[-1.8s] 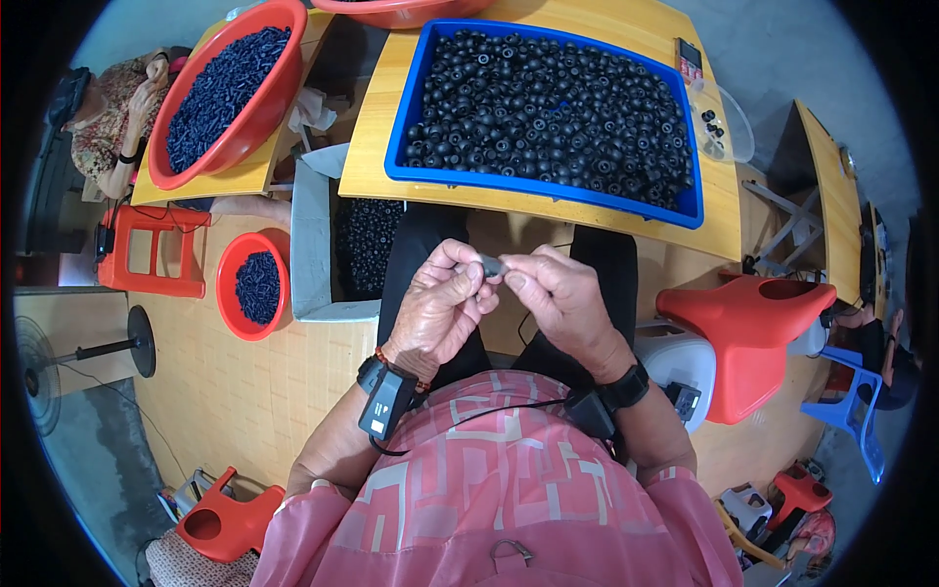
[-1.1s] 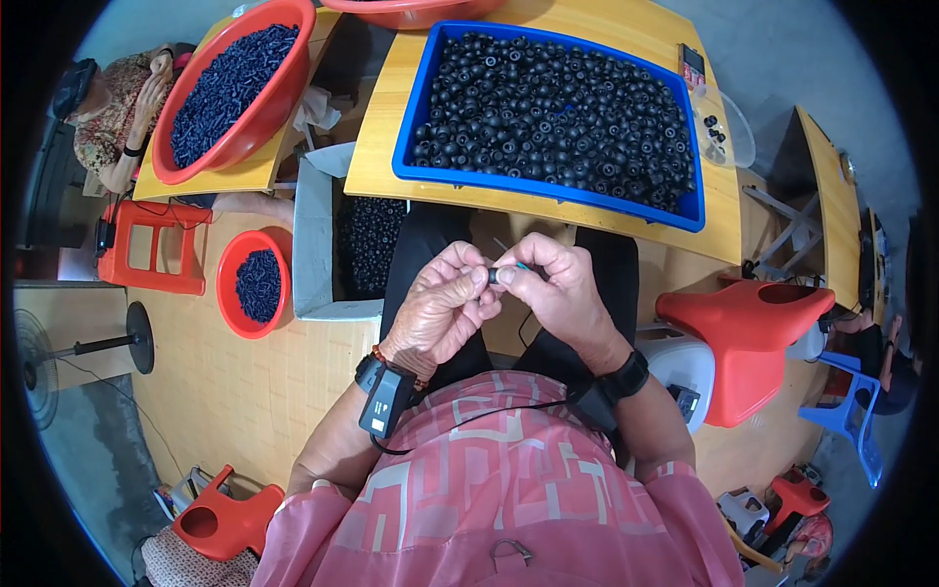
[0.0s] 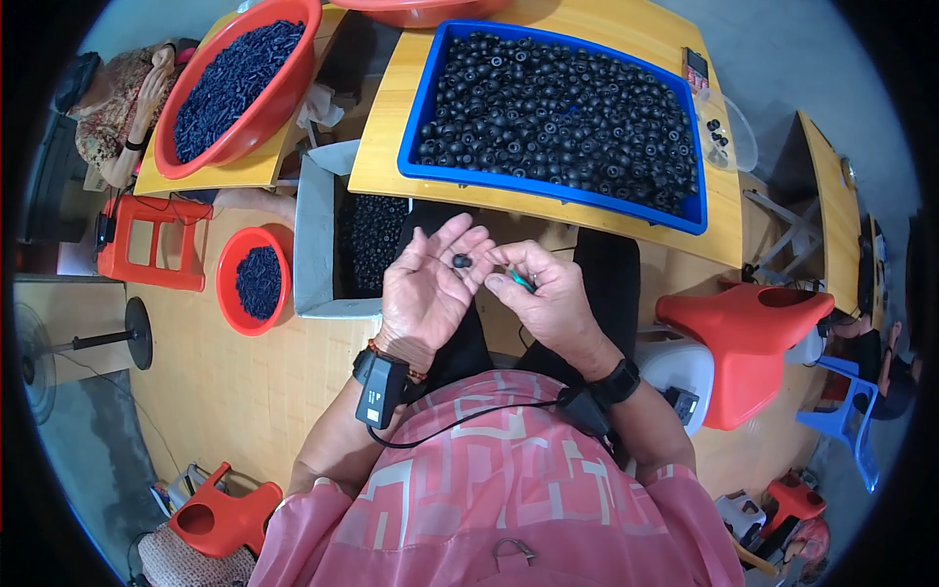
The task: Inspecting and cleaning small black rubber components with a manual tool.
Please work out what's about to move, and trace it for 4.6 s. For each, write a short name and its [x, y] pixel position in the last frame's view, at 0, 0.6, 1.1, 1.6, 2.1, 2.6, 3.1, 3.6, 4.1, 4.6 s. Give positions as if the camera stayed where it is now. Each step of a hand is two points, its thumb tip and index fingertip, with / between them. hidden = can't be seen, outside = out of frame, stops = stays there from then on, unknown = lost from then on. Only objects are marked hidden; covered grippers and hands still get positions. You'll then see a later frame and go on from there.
teal-handled knife: [515, 276] [539, 278] [545, 280] [548, 273] [549, 265] [526, 273] [520, 277] [546, 268] [521, 289] [531, 272]
small black rubber cap: [461, 261] [512, 264] [515, 265] [513, 268] [510, 271] [505, 262] stops
left hand: [412, 226]/[464, 221] [492, 258]/[515, 255] [498, 258]/[509, 262] [494, 266]/[508, 259] [491, 266]/[504, 258] [488, 263]/[497, 253] stops
right hand: [492, 277]/[494, 267] [517, 271]/[521, 262] [516, 277]/[523, 260] [522, 273]/[527, 264] [526, 269]/[523, 269] [525, 281]/[523, 258] [521, 285]/[518, 260] [525, 273]/[526, 250] [510, 289]/[513, 272] [525, 275]/[524, 253]

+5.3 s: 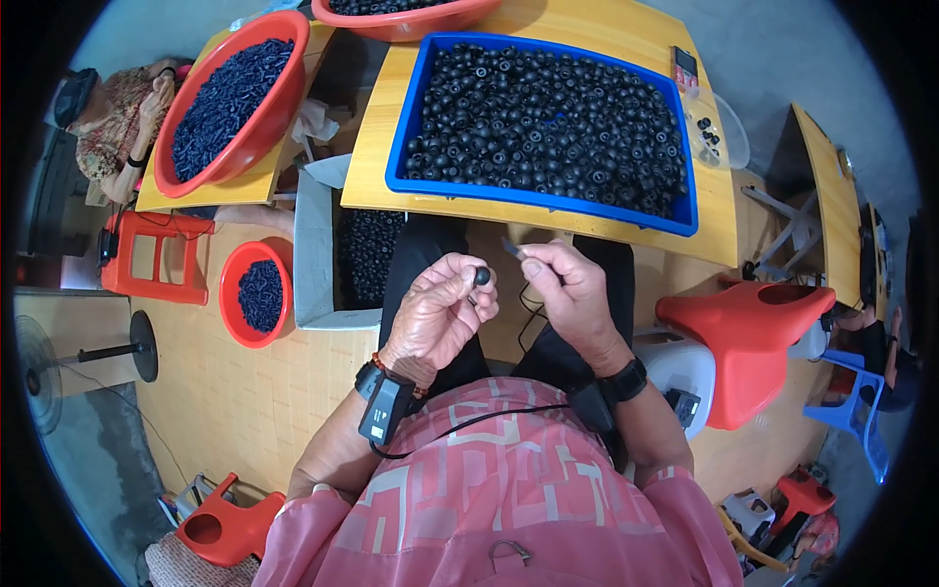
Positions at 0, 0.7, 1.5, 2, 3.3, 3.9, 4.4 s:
teal-handled knife: [528, 263] [538, 294] [542, 299] [539, 301] [590, 296] [510, 347] [518, 352]
handful of black rubber caps: hidden hidden hidden [432, 96] [502, 187] [478, 355] [475, 350]
left hand: [464, 270]/[479, 263] [402, 173]/[388, 141] [536, 151]/[528, 128] [422, 44]/[438, 63] [510, 127]/[530, 151] [487, 289]/[506, 324] [479, 303]/[496, 326]
right hand: [527, 268]/[523, 256] [525, 300]/[528, 288] [528, 305]/[527, 295] [524, 305]/[524, 298] [558, 299]/[566, 277] [501, 354]/[500, 333] [486, 355]/[484, 348]

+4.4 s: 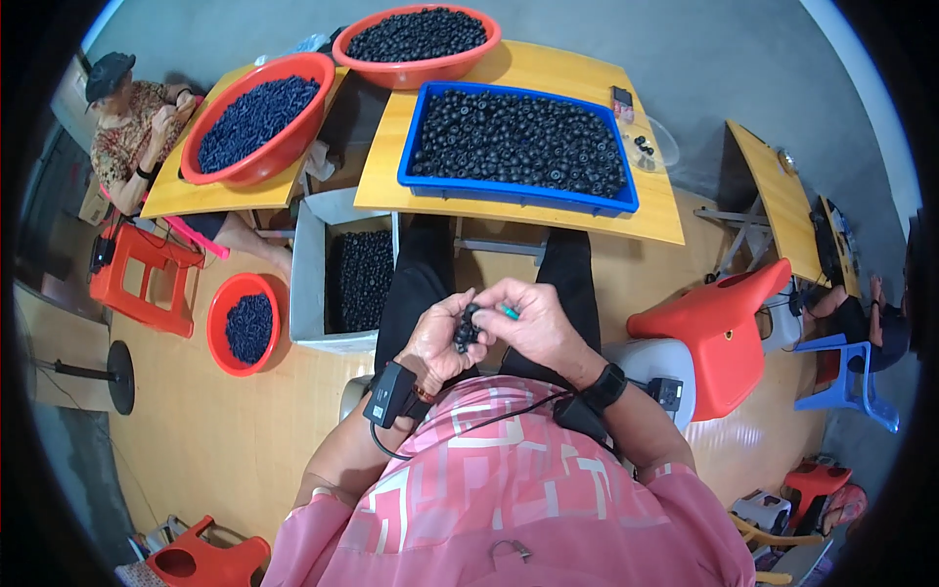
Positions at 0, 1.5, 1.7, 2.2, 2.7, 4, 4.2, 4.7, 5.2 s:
teal-handled knife: [506, 311] [522, 290] [552, 277] [499, 268] hidden hidden [497, 265] [527, 280] [516, 282]
handful of black rubber caps: [467, 330] [469, 315] [421, 299] [390, 283] [381, 238] [397, 272] [426, 270] [434, 286] [444, 304]
left hand: [467, 288]/[484, 306] [471, 277]/[478, 290] [408, 262]/[424, 275] [378, 252]/[397, 250] [361, 215]/[387, 215] [383, 240]/[399, 253] [430, 239]/[435, 236] [488, 277]/[496, 265] [488, 286]/[490, 282]
right hand: [479, 316]/[477, 311] [502, 294]/[495, 291] [534, 279]/[529, 275] [485, 274]/[484, 279] [481, 300]/[485, 295] [459, 290]/[463, 294] [484, 265]/[485, 273] [518, 262]/[497, 269] [503, 268]/[495, 282]

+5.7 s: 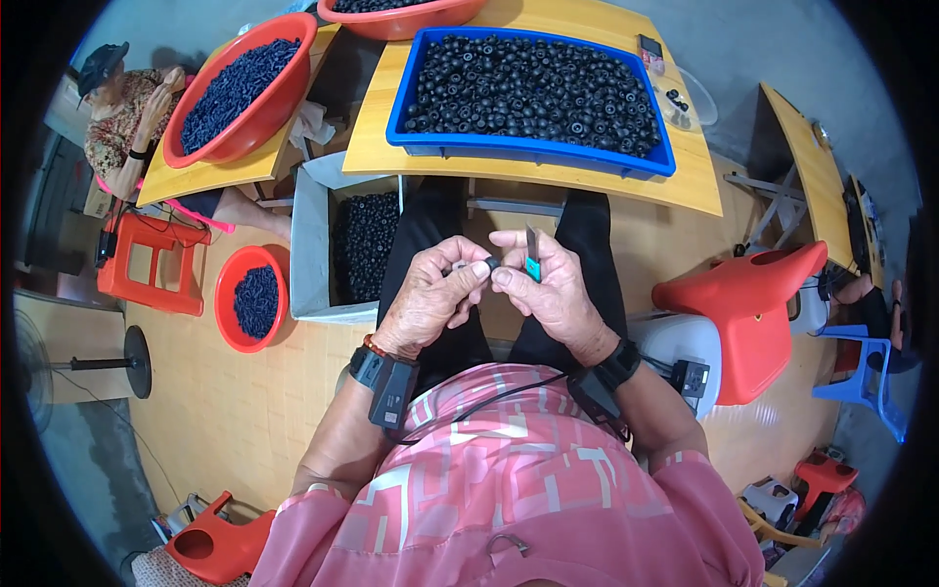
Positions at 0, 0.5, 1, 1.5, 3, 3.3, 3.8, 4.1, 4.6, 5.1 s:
teal-handled knife: [533, 264] [528, 276] [529, 266] hidden [517, 260] [528, 273] [520, 290] [528, 272] [503, 279] [503, 277]
right hand: [500, 269]/[497, 248] [494, 275]/[494, 259] [504, 271]/[499, 271] [520, 263]/[507, 258] [517, 258]/[509, 252] [503, 280]/[499, 257] [504, 295]/[510, 280] [507, 280]/[514, 262] [501, 286]/[497, 261] [503, 285]/[498, 261]

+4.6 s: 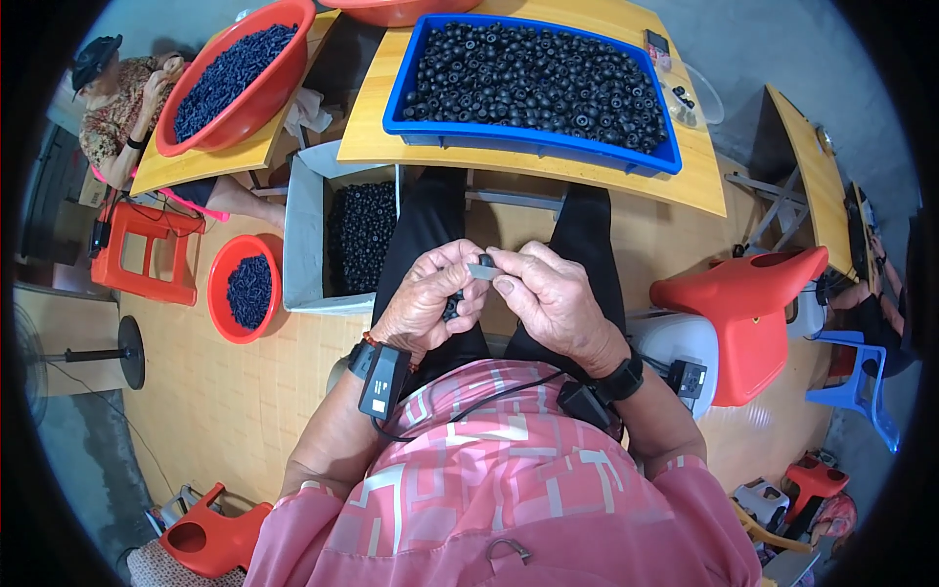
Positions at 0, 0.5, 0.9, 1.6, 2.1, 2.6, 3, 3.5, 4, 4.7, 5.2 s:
teal-handled knife: [503, 276] [503, 274] [503, 275] [535, 256] [518, 242] [480, 252] [411, 245] [395, 263] stops
handful of black rubber caps: [452, 305] [451, 307] [451, 307] [379, 255] [434, 275] [460, 296] [406, 271] [396, 281] stops
left hand: [467, 261]/[477, 262] [468, 260]/[481, 265] [469, 261]/[482, 266] [356, 219]/[378, 216] [428, 221]/[457, 233] [469, 250]/[475, 266] [398, 229]/[411, 237] [382, 248]/[394, 255] [381, 247]/[392, 258] [385, 247]/[396, 260] [389, 248]/[396, 260]
right hand: [500, 284]/[498, 257] [503, 282]/[498, 257] [503, 282]/[496, 257] [515, 263]/[516, 247] [515, 259]/[512, 242] [491, 273]/[482, 220] [622, 116]/[624, 92] [684, 52]/[682, 55] [672, 58]/[667, 68] [672, 62]/[671, 66] [652, 55]/[670, 66]

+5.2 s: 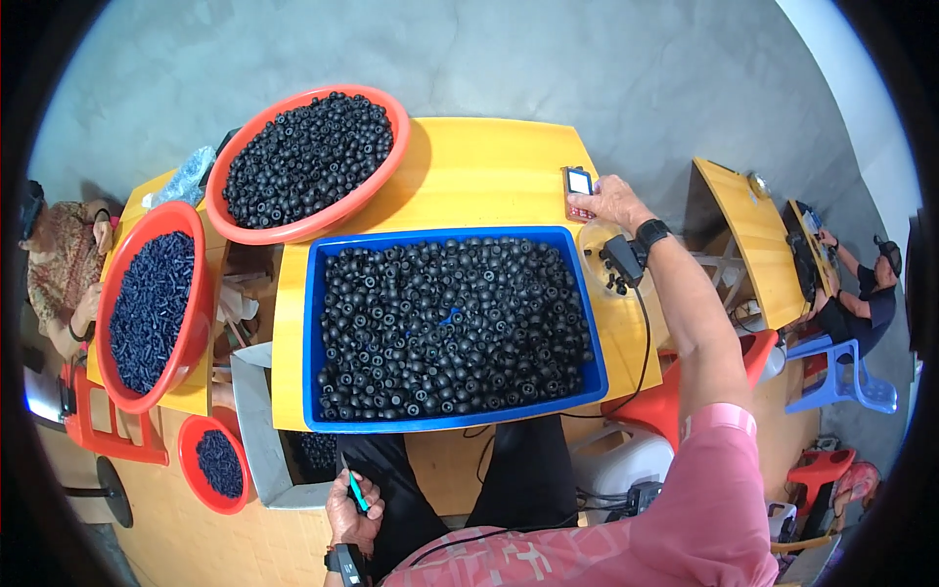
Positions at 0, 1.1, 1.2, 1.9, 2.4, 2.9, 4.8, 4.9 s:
teal-handled knife: [354, 486] [356, 484] [356, 483] [368, 478] [422, 506] [444, 519] [466, 494] [463, 499]
handful of black rubber caps: [359, 500] [359, 498] [359, 498] [368, 496] [410, 524] [430, 530] [416, 509] [419, 515]
red keypad mobile phone: [580, 194] [562, 191] [560, 192] [567, 199] stops
left hand: [343, 470]/[353, 481] [344, 471]/[355, 480] [344, 471]/[355, 479] [353, 466]/[370, 473] [405, 489]/[427, 497] [431, 498]/[443, 504] [400, 475]/[417, 489] [413, 483]/[427, 496]
right hand: [574, 201]/[594, 200] [570, 222]/[579, 186] [568, 223]/[578, 188] [581, 184]/[598, 164] [463, 526]/[456, 499] [440, 506]/[430, 499] [445, 500]/[446, 498] [441, 505]/[445, 500]

